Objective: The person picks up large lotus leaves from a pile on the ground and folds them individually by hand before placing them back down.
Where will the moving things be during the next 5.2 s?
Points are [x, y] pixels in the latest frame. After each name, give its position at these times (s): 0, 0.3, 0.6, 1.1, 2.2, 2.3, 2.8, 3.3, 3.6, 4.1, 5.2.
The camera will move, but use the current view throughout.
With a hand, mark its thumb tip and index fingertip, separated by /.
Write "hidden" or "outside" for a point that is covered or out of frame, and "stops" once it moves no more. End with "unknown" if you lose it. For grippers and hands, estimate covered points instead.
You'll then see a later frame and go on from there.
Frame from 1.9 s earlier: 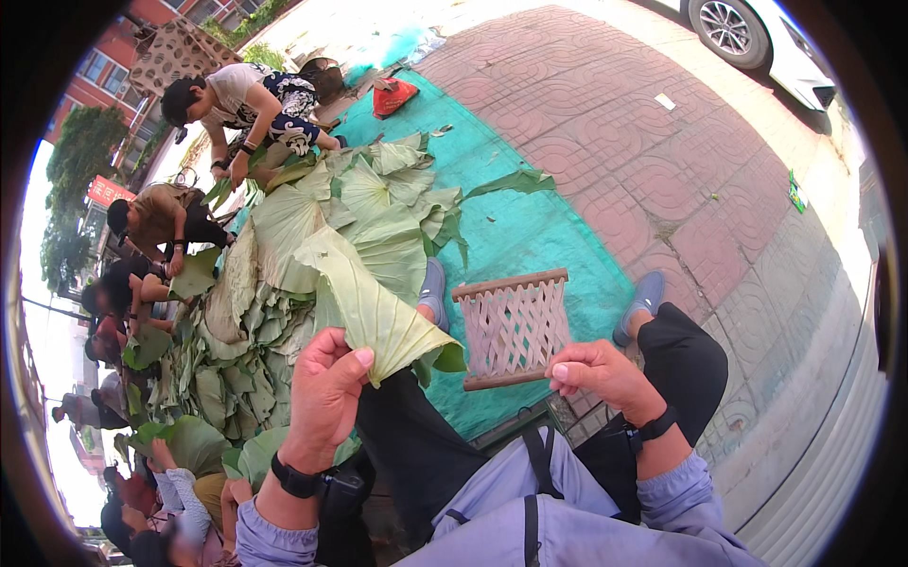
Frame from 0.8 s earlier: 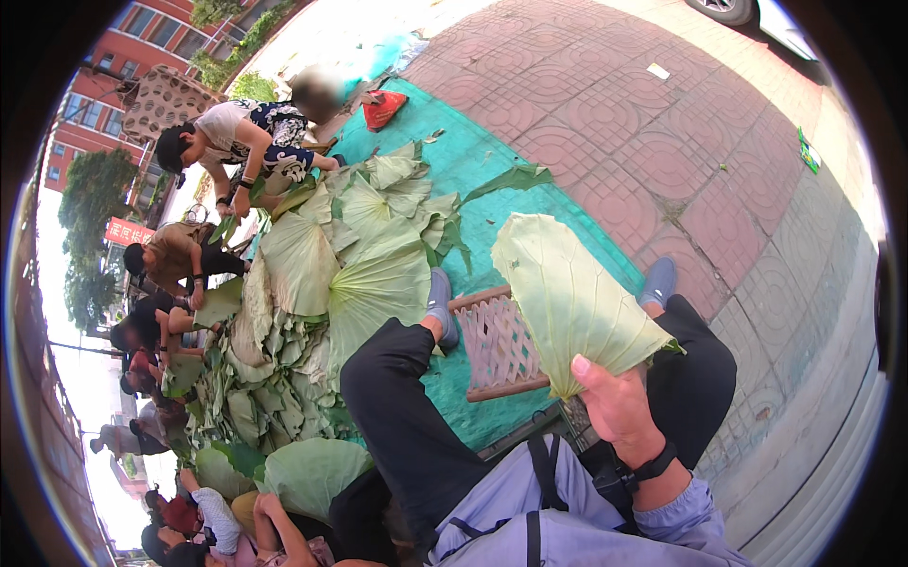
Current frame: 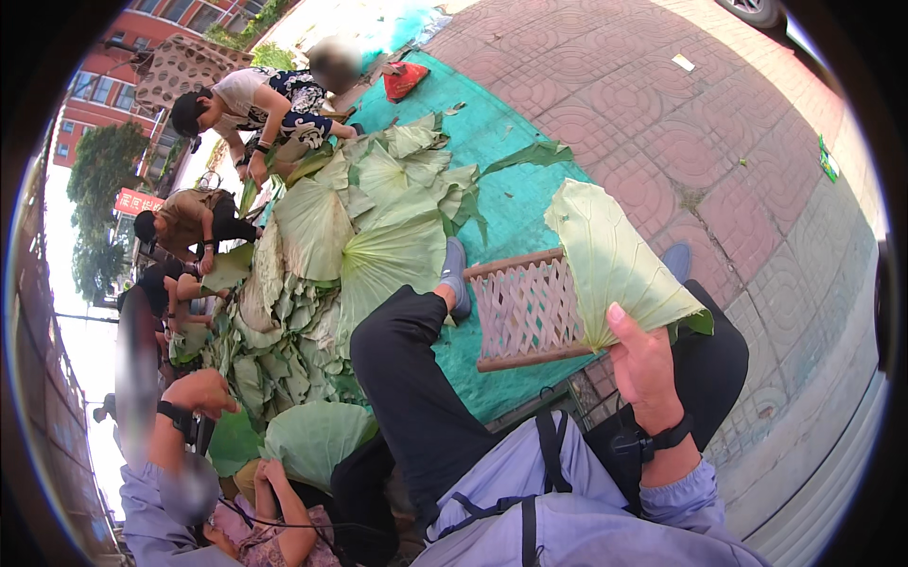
small folded lotus leaf: [619, 266] [588, 249] [537, 272] [350, 260] hidden hidden hidden hidden hidden hidden hidden
large lotus leaf: [390, 264] [390, 264] [390, 264] [390, 264] [390, 264] [390, 264] [390, 264] [390, 264] [390, 264] [389, 297] [384, 288]
left hand: [339, 354]/[332, 339] [515, 334]/[517, 314] [567, 299]/[576, 276] [366, 281]/[370, 272] [376, 347]/[376, 352] [382, 354]/[380, 358] [378, 368]/[382, 373] [369, 369]/[372, 370] [373, 370]/[375, 369] [367, 370]/[366, 372] [360, 340]/[365, 344]
right hand: [631, 330]/[635, 290] [611, 326]/[614, 276] [590, 342]/[588, 302] [595, 359]/[595, 367] [629, 359]/[628, 367] [629, 364]/[628, 371] [628, 370]/[630, 377] stops

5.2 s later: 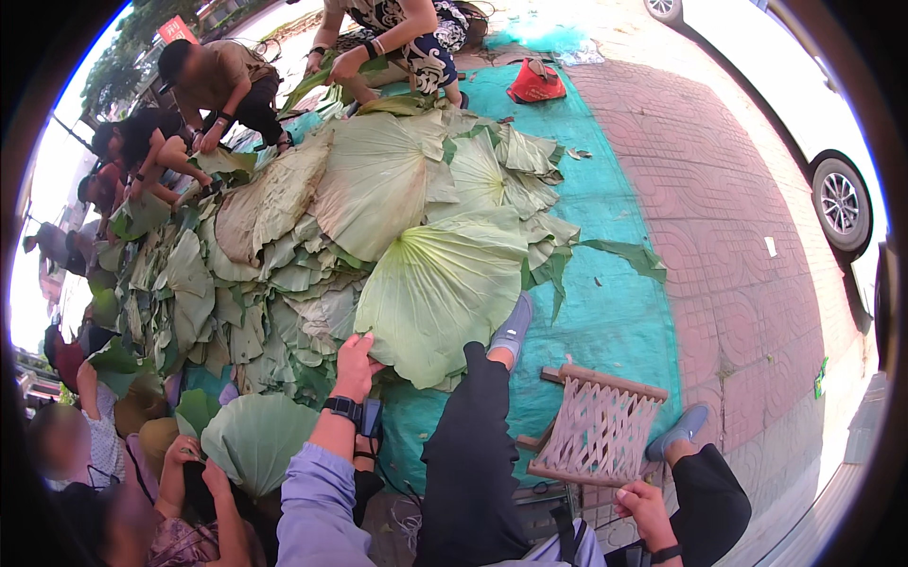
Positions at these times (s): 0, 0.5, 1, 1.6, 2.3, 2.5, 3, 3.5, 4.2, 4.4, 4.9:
large lotus leaf: [443, 291] [470, 270] [550, 281] [553, 294] [678, 393] [721, 425] [732, 464] [726, 468] [710, 470] [708, 473] [700, 485]
left hand: [391, 342]/[396, 349] [437, 257]/[422, 281] [568, 381]/[557, 372] [559, 433]/[561, 415] [376, 537]/[370, 518] outside/[329, 560] outside/[359, 562] outside/[349, 550] [368, 550]/[356, 521] [378, 534]/[367, 504] [431, 482]/[423, 441]
right hand: [638, 510]/[634, 514] [631, 507]/[630, 511] [632, 460]/[625, 465] [567, 349]/[566, 334] [801, 418]/[797, 383] [832, 457]/[834, 424] unknown

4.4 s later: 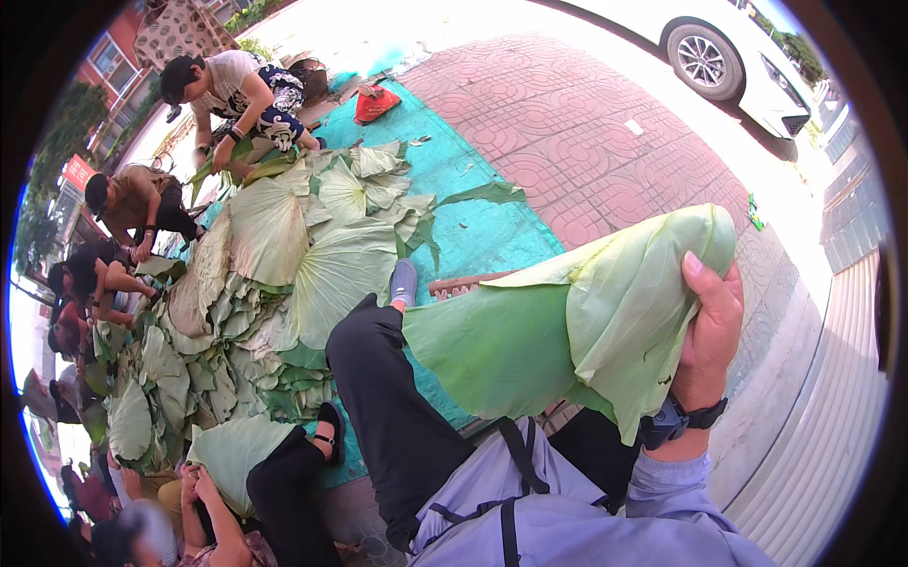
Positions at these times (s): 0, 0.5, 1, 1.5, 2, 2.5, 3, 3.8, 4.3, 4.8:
large lotus leaf: [585, 315] [568, 318] [566, 311] [581, 304] [612, 264] [656, 258] [645, 229] [570, 223] [477, 336] [486, 325]
left hand: [340, 485]/[330, 470] [344, 407]/[335, 385] [342, 364]/[333, 337] [293, 348]/[285, 311] [159, 323]/[161, 254] [172, 416]/[164, 394] [182, 514]/[173, 500] [417, 228]/[422, 217] [367, 264]/[367, 258] [374, 229]/[375, 223]
right hand: [714, 271]/[706, 238] [677, 294]/[670, 270] [685, 299]/[679, 274] [698, 293]/[689, 262] [753, 239]/[742, 206] [807, 206]/[795, 173] [837, 186]/[822, 151] [709, 132]/[692, 109] [563, 340]/[554, 322] [439, 462]/[443, 444]

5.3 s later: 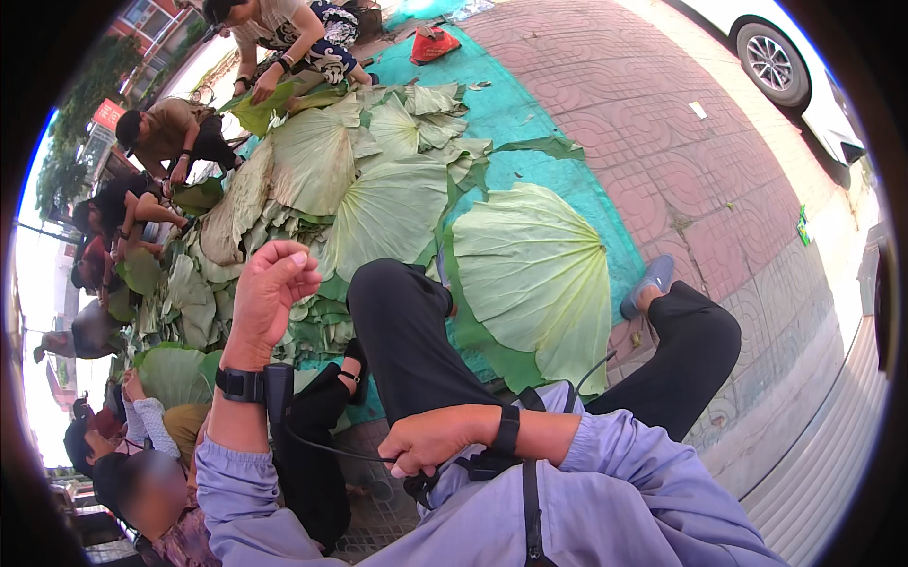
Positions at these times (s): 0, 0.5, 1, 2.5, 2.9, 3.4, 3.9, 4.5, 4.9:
large lotus leaf: [532, 281] [532, 281] [532, 281] [532, 281] [532, 281] [532, 281] [540, 279] [537, 171] [561, 160]
left hand: [321, 274]/[323, 271] [344, 472]/[346, 470] [274, 477]/[277, 475] [554, 365]/[553, 366] [538, 201]/[537, 204] [551, 267]/[541, 259] [553, 262]/[542, 253] [561, 212]/[563, 204] [566, 234]/[574, 206]
right hand: [414, 489]/[425, 485] [430, 508]/[419, 512] [436, 514]/[424, 515] [632, 358]/[618, 345] [660, 267]/[655, 264] [621, 293]/[630, 287] [600, 287]/[603, 288] [573, 293]/[586, 253] [613, 238]/[622, 216]

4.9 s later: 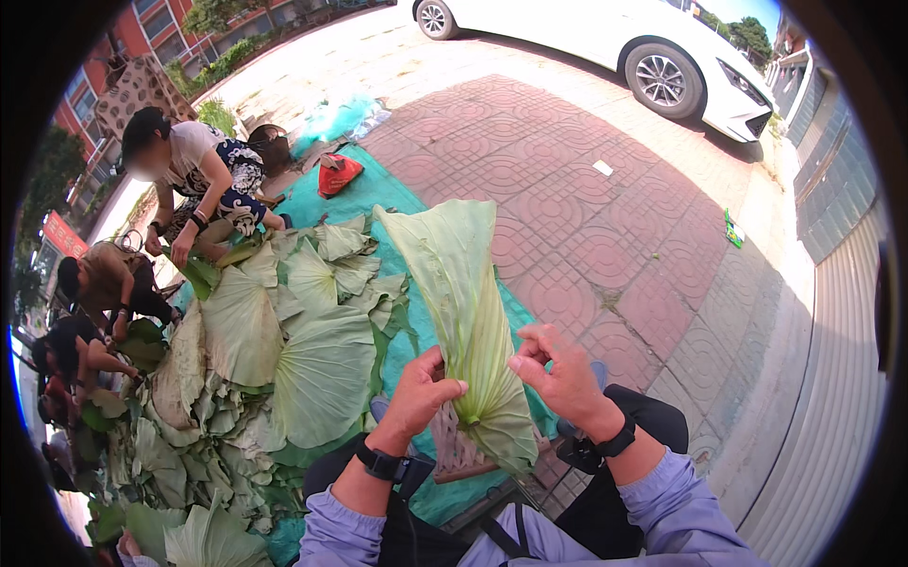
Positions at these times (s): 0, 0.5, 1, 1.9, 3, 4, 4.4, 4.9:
large lotus leaf: [465, 323] [473, 344] [508, 383] [489, 378] [496, 413] [518, 427] [551, 421] [564, 430]
left hand: [485, 397]/[488, 361] [448, 384]/[467, 348] [509, 420]/[518, 399] [458, 351]/[439, 317] [483, 379]/[491, 370] [506, 421]/[526, 394] [512, 425]/[525, 403] [557, 457]/[578, 435]
right hand: [531, 390]/[536, 362] [559, 325]/[561, 315] [550, 350]/[556, 344] [511, 425]/[513, 408] [528, 369]/[525, 325] [570, 431]/[548, 421] [634, 423]/[621, 407] [628, 418]/[609, 406]

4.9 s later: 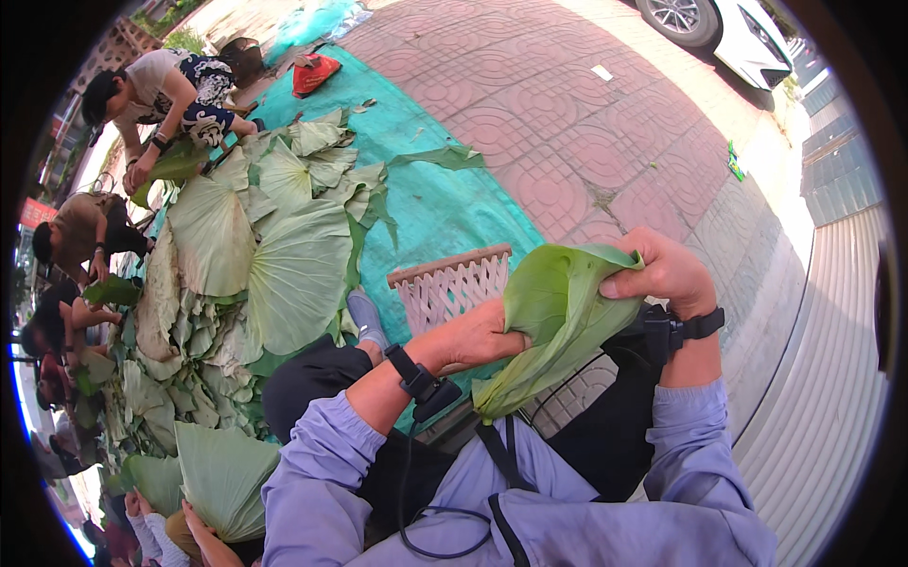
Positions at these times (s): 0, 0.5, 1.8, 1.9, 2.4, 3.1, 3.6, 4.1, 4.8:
large lotus leaf: [560, 319] [601, 297] [546, 310] [510, 318] [458, 312] [454, 317] [470, 328] [473, 311] [458, 281]
left hand: [548, 358]/[572, 334] [576, 320]/[592, 305] [494, 394]/[517, 363] [468, 399]/[489, 370] [380, 371]/[409, 345] [378, 332]/[375, 332] [453, 306]/[445, 245] [478, 320]/[494, 291] [431, 245]/[432, 233]
right hand: [632, 317]/[610, 300] [687, 250]/[678, 239] [665, 222]/[656, 209] [612, 241]/[606, 232] [544, 233]/[540, 224] [558, 292]/[559, 283] [527, 301]/[518, 287] [519, 287]/[516, 281] [534, 213]/[539, 191]

